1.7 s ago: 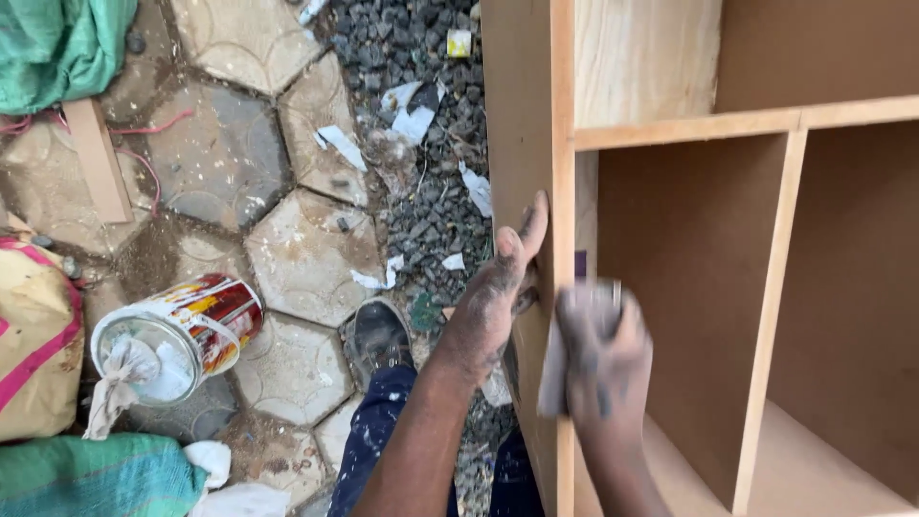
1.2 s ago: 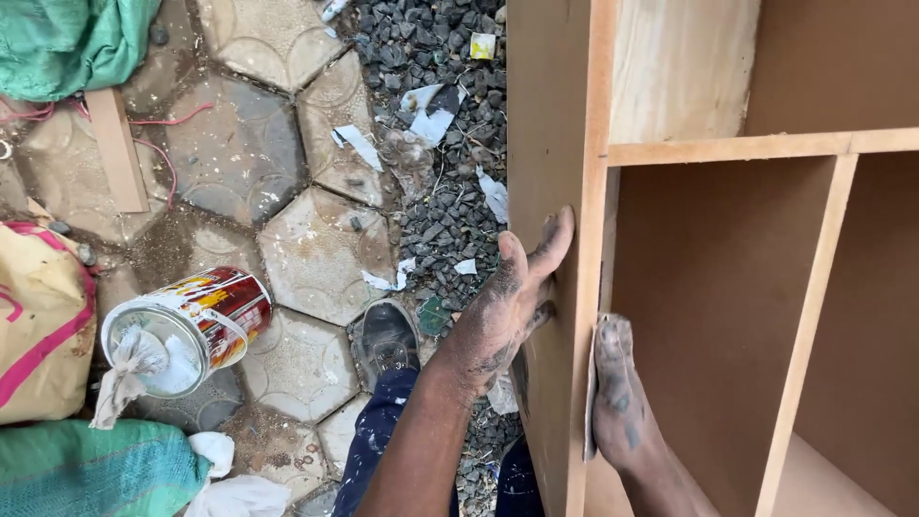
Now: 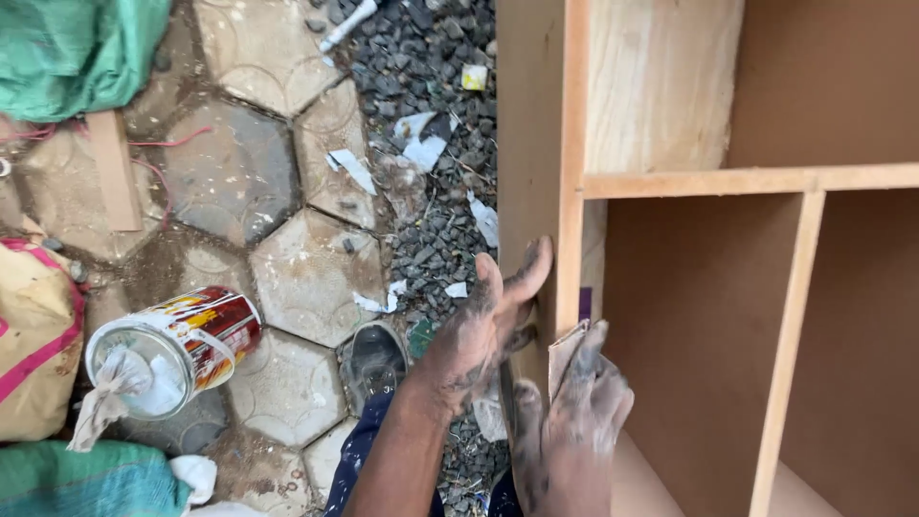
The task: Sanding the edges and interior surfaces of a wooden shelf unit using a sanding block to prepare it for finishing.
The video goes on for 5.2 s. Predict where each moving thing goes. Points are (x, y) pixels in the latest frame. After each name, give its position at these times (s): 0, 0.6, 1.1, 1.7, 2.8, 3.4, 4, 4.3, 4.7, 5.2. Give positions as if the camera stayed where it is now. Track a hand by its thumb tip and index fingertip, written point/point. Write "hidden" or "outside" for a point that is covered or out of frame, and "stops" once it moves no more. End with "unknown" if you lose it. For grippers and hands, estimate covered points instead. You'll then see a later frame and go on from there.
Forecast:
folded gray sandpaper: (566, 359) (598, 258) (593, 289) (604, 229) (626, 169) (601, 186) (581, 17) (566, 277) (574, 260) (603, 180)
left hand: (476, 253)/(556, 241) (500, 262)/(556, 241) (501, 242)/(553, 242) (455, 238)/(521, 224) (507, 222)/(563, 201) (493, 204)/(560, 204) (466, 184)/(559, 187) (439, 198)/(523, 200) (469, 218)/(537, 210) (497, 261)/(545, 222)
right hand: (535, 359)/(597, 308) (581, 235)/(586, 255) (580, 248)/(588, 276) (569, 202)/(614, 217) (613, 139)/(630, 164) (592, 163)/(602, 175) (551, 22)/(592, 3) (534, 244)/(599, 201) (531, 237)/(583, 224) (589, 147)/(595, 159)

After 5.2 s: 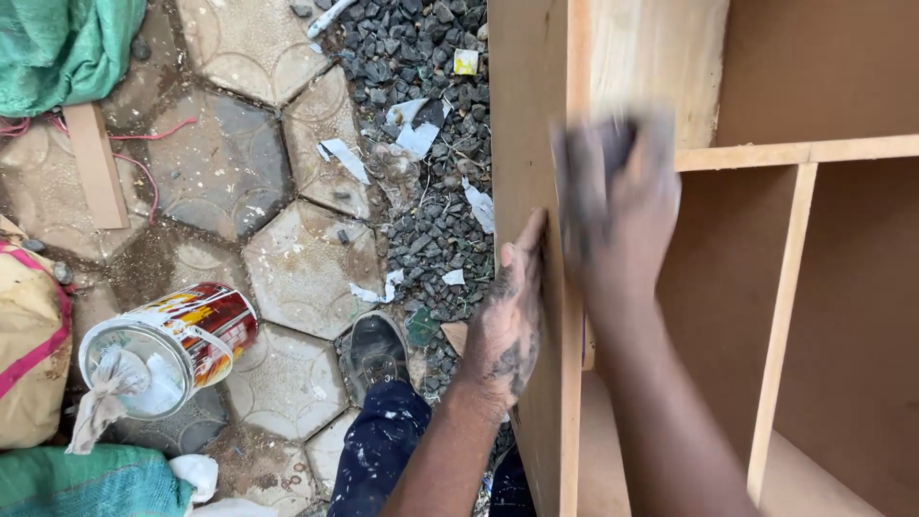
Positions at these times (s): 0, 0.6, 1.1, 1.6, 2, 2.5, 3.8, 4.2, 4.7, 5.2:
folded gray sandpaper: (606, 165) (615, 208) (611, 161) (599, 247) (601, 263) (571, 214) (597, 170) (602, 149) (620, 112) (599, 256)
left hand: (504, 249)/(545, 210) (559, 235)/(544, 190) (564, 187)/(549, 138) (552, 146)/(553, 122) (546, 149)/(551, 122) (492, 147)/(562, 120) (542, 186)/(545, 150) (529, 169)/(549, 143) (541, 160)/(548, 142) (550, 168)/(546, 137)
right hand: (592, 132)/(597, 144) (596, 190)/(641, 175) (593, 130)/(619, 149) (584, 187)/(610, 213) (583, 202)/(607, 218) (574, 186)/(623, 150) (585, 146)/(604, 183) (584, 127)/(595, 159) (588, 105)/(603, 133) (580, 202)/(591, 231)

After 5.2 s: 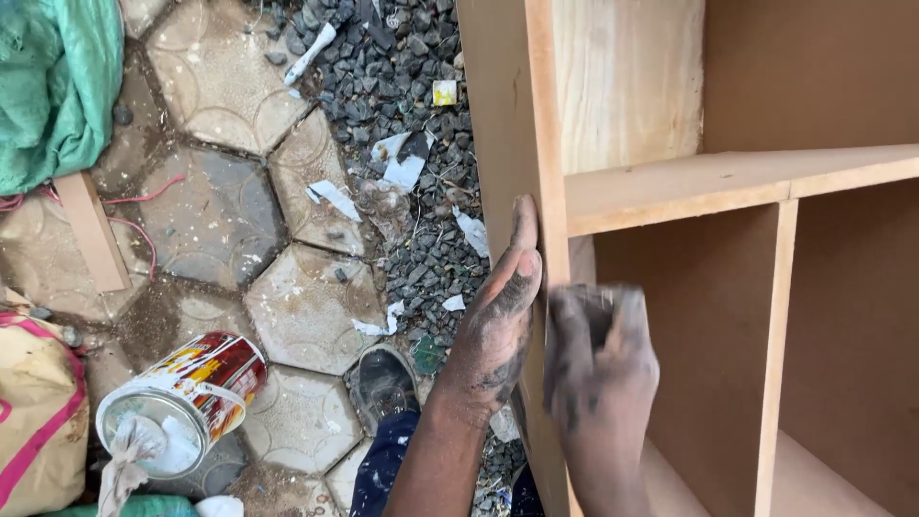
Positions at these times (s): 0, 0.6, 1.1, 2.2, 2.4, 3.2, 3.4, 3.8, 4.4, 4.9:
folded gray sandpaper: (590, 327) (568, 277) (544, 172) (587, 191) (593, 178) (539, 98) (558, 217) (565, 149) (583, 289) (585, 311)
left hand: (532, 258)/(529, 202) (481, 241)/(541, 204) (482, 240)/(559, 206) (486, 244)/(542, 196) (482, 243)/(541, 198) (481, 239)/(552, 199) (472, 235)/(549, 202) (440, 251)/(519, 234) (512, 357)/(544, 296) (500, 372)/(543, 299)
right hand: (567, 275)/(581, 299) (556, 266)/(585, 235) (505, 166)/(582, 79) (564, 165)/(589, 194) (565, 152)/(591, 184) (494, 85)/(563, 29) (482, 252)/(545, 166) (494, 181)/(580, 115) (530, 292)/(567, 256) (577, 313)/(560, 300)

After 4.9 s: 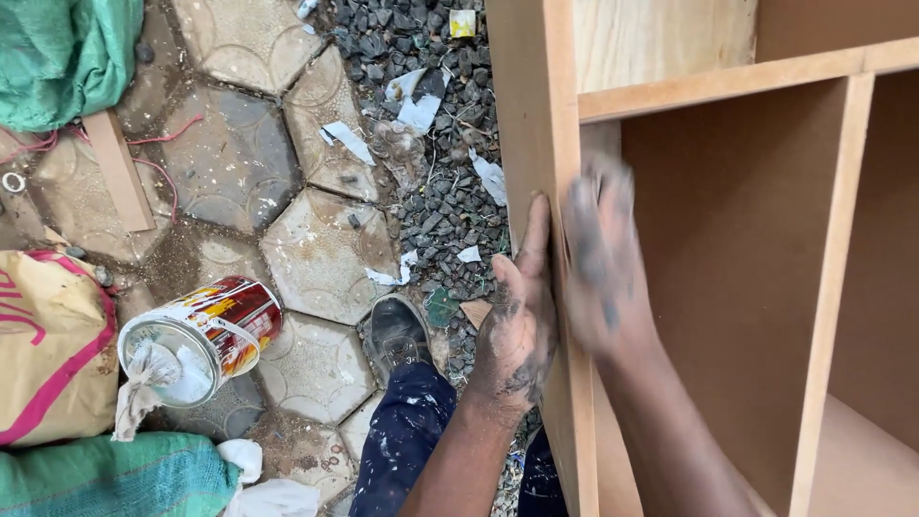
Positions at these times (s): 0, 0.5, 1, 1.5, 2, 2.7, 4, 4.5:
folded gray sandpaper: (592, 201) (588, 364) (582, 420) (584, 299) (609, 492) outside outside outside
left hand: (491, 264)/(548, 203) (540, 285)/(531, 232) (516, 365)/(544, 330) (606, 488)/(550, 388) (537, 510)/(554, 474) (539, 516)/(558, 486) (602, 490)/(560, 424) outside/(553, 469)
right hand: (582, 196)/(565, 196) (583, 351)/(580, 308) (564, 387)/(576, 372) (554, 269)/(581, 248) (577, 487)/(607, 474) outside outside outside

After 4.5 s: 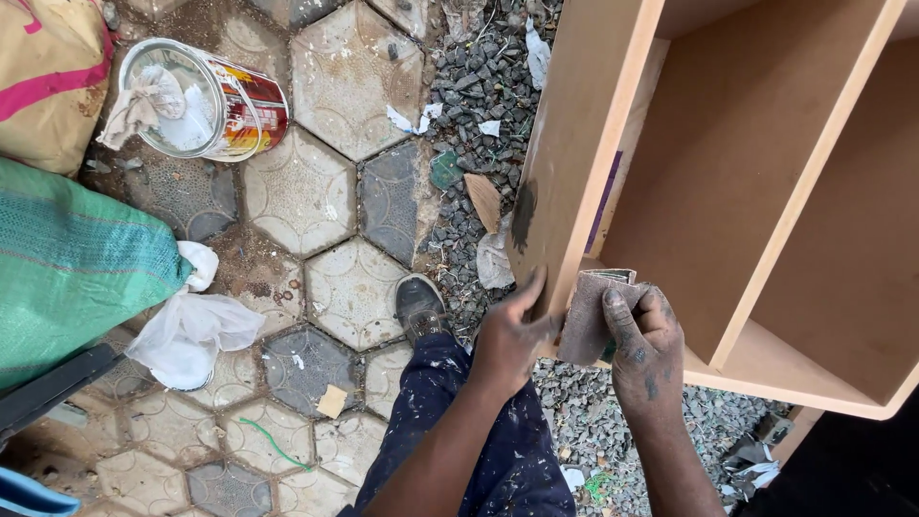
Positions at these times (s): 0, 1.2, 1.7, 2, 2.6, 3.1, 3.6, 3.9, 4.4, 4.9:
folded gray sandpaper: (595, 316) (615, 155) (583, 248) (605, 142) (616, 84) outside outside outside outside outside
left hand: (569, 309)/(539, 268) (583, 159)/(589, 155) (581, 40)/(597, 75) (584, 31)/(604, 80) outside/(594, 34) outside outside outside outside outside
right hand: (613, 294)/(604, 312) (602, 143)/(628, 156) (600, 194)/(607, 159) (612, 138)/(629, 132) (579, 84)/(650, 20) outside outside outside outside outside

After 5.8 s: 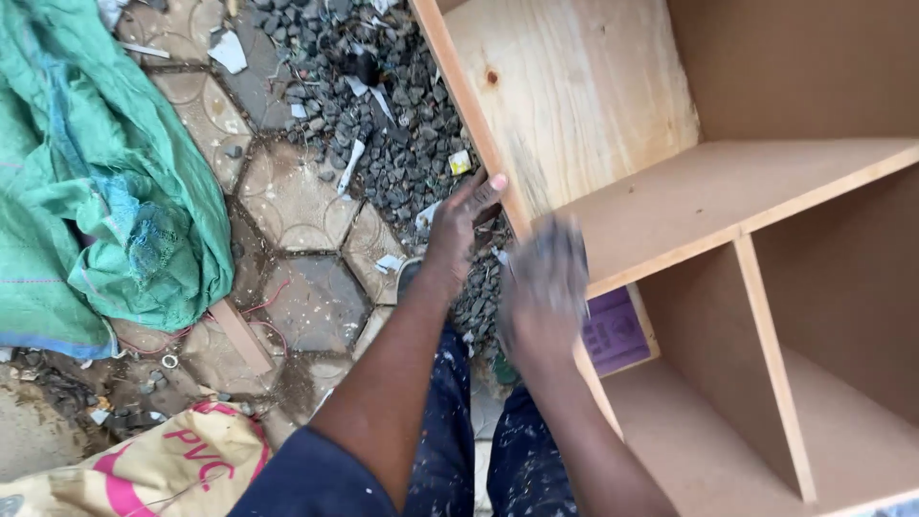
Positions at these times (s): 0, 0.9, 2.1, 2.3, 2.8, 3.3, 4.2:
folded gray sandpaper: (534, 266) (567, 308) (556, 286) (541, 255) (556, 246) (559, 257) (565, 279)
left hand: (492, 180)/(488, 173) (480, 84)/(461, 95) (468, 67)/(450, 77) stops
right hand: (518, 270)/(531, 238) (550, 280)/(570, 288) (553, 270)/(556, 238) (527, 246)/(553, 209) (536, 231)/(573, 220) (534, 236)/(571, 231) (549, 264)/(579, 251)

